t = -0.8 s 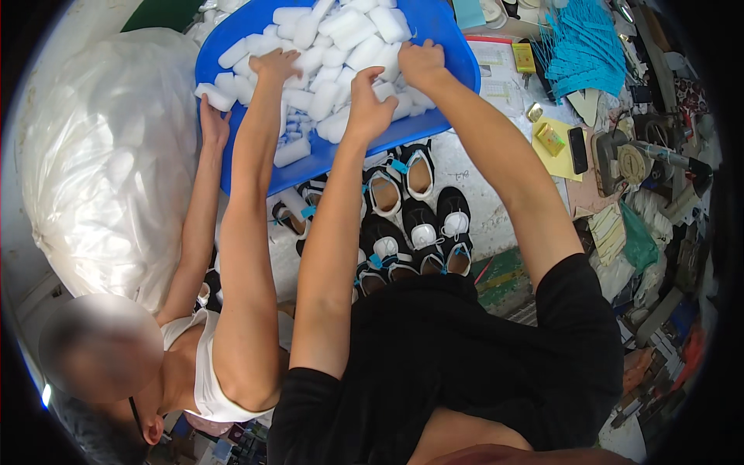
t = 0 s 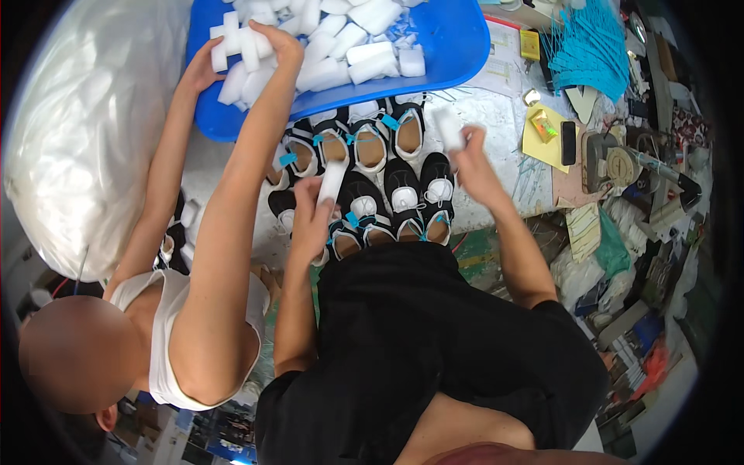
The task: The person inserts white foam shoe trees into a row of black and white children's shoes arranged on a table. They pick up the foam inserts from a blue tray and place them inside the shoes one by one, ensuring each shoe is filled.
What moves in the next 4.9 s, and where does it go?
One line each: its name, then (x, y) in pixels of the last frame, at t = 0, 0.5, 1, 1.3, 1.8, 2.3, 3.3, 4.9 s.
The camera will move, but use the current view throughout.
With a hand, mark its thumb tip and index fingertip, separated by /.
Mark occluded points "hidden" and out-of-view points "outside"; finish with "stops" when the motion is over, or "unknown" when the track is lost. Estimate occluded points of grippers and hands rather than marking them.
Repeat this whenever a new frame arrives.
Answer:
white foam insert: (331, 183) (294, 178) (271, 175) stops
white foam insert: (449, 128) (407, 125) (405, 133) stops
white foam insert: hidden hidden (268, 143) (268, 143) (272, 131) (259, 194) (299, 156) (293, 158)
white foam insert: (412, 62) (412, 62) (412, 62) (412, 62) (413, 50) (465, 60) (375, 145) (377, 144)
white foam insert: (374, 69) (374, 69) (374, 69) (374, 69) (374, 69) (374, 69) (374, 69) (336, 150)
left hand: (327, 198)/(317, 180) (282, 167)/(263, 163) (274, 181)/(265, 166) (274, 181)/(273, 176) (284, 132)/(262, 128) (268, 202)/(253, 178) (308, 172)/(309, 157) (257, 121)/(257, 113)
right hand: (445, 152)/(458, 138) (399, 137)/(414, 120) (410, 142)/(410, 135) (374, 90)/(390, 94) (406, 70)/(416, 45) (467, 77)/(476, 47) (384, 152)/(386, 150) (349, 164)/(349, 154)

